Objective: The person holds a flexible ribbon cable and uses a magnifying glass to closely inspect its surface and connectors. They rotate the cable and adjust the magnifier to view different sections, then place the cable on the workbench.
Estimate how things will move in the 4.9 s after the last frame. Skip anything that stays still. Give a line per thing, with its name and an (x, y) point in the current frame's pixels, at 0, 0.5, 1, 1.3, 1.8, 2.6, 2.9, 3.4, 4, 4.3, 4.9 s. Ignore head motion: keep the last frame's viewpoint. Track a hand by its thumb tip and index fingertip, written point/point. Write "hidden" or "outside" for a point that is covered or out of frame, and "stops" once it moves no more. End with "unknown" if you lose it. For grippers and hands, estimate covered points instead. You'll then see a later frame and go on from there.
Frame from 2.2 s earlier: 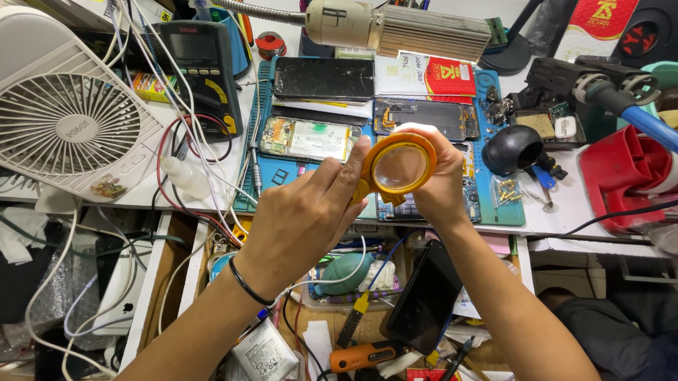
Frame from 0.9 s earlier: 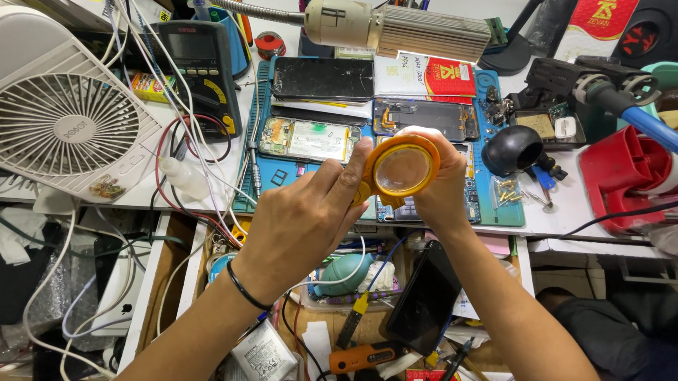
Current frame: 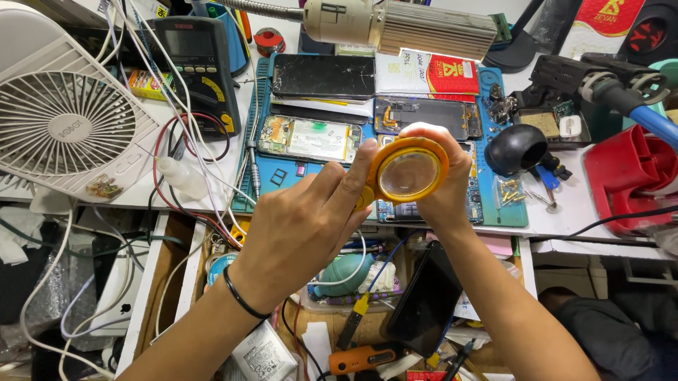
yellow magnifying glass: (395, 176) (396, 178) (395, 181) (396, 184) (398, 200) (399, 207) (400, 212) (400, 213) (401, 213) (400, 213) (399, 226)
orange flexible ribbon cable: hidden hidden (403, 143) (404, 145) (402, 163) (398, 166) stops
left hand: (370, 205)/(371, 147) (368, 208)/(371, 150) (368, 212)/(370, 153) (369, 211)/(371, 154) (367, 225)/(370, 167) (371, 227)/(371, 171) (370, 229)/(372, 176) (369, 230)/(372, 176) (369, 229)/(372, 174) (371, 228)/(371, 175) (378, 244)/(375, 188)
right hand: (389, 163)/(405, 133) (389, 162)/(405, 132) (387, 164)/(404, 134) (387, 166)/(406, 135) (400, 173)/(411, 154) (396, 188)/(410, 154) (402, 176)/(409, 155) (403, 174)/(408, 155) (393, 173)/(407, 152) (393, 173)/(405, 154) (406, 170)/(448, 108)

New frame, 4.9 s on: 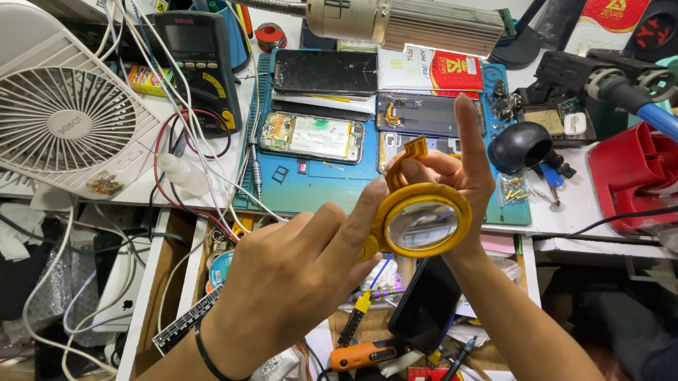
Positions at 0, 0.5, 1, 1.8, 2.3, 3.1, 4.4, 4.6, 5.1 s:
yellow magnifying glass: (403, 226) (348, 302) (297, 188) (280, 211) stops
orange flexible ribbon cable: (397, 166) (483, 207) (446, 292) (395, 287) (398, 265) (435, 280) (388, 274) (393, 268) (381, 278)
left hand: (380, 244)/(378, 187) (339, 320)/(328, 285) (290, 204)/(289, 178) (386, 265)/(387, 255) (372, 266)/(367, 270) (402, 294)/(405, 289) (380, 272)/(380, 269) (385, 281)/(385, 278) (373, 272)/(375, 269)
right hand: (409, 168)/(453, 106) (482, 212)/(473, 229) (451, 294)/(459, 298) (414, 279)/(417, 261) (412, 274)/(401, 286) (428, 276)/(401, 284) (393, 295)/(386, 303) (402, 289)/(395, 298) (399, 299)/(398, 316)

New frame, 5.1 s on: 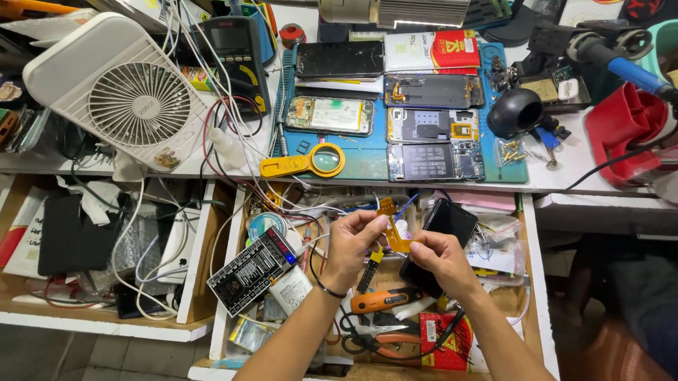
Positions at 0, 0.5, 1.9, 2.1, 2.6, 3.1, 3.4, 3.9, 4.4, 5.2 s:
orange flexible ribbon cable: (392, 226) (389, 238) (385, 206) (386, 207) (380, 202) (364, 188) (368, 164) (369, 162) (354, 167) (364, 165)
left hand: (385, 221)/(387, 220) (383, 221)/(383, 222) (386, 217)/(390, 222) (387, 218)/(389, 224) (379, 213)/(384, 219) (361, 199)/(365, 206) (365, 172)/(364, 186) (358, 161)/(356, 173) (345, 164)/(348, 164) (356, 168)/(358, 164)
right hand: (408, 243)/(409, 259) (402, 248)/(407, 263) (427, 224)/(409, 232) (416, 231)/(407, 231) (439, 220)/(413, 224) (467, 219)/(441, 243) (460, 221)/(444, 220) (459, 221)/(442, 221) stops

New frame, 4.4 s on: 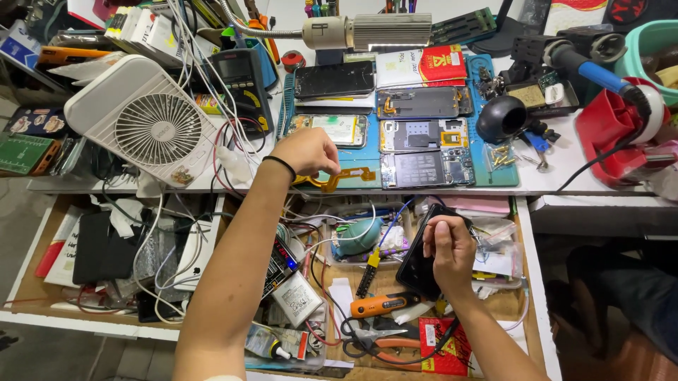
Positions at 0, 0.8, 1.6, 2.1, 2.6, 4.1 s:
orange flexible ribbon cable: (345, 175) (358, 173) (358, 169) (361, 160) (360, 161) (412, 162)
left hand: (337, 172)/(340, 172) (350, 175)/(352, 172) (349, 172)/(352, 167) (353, 163)/(356, 160) (351, 163)/(352, 158) (403, 149)/(407, 146)

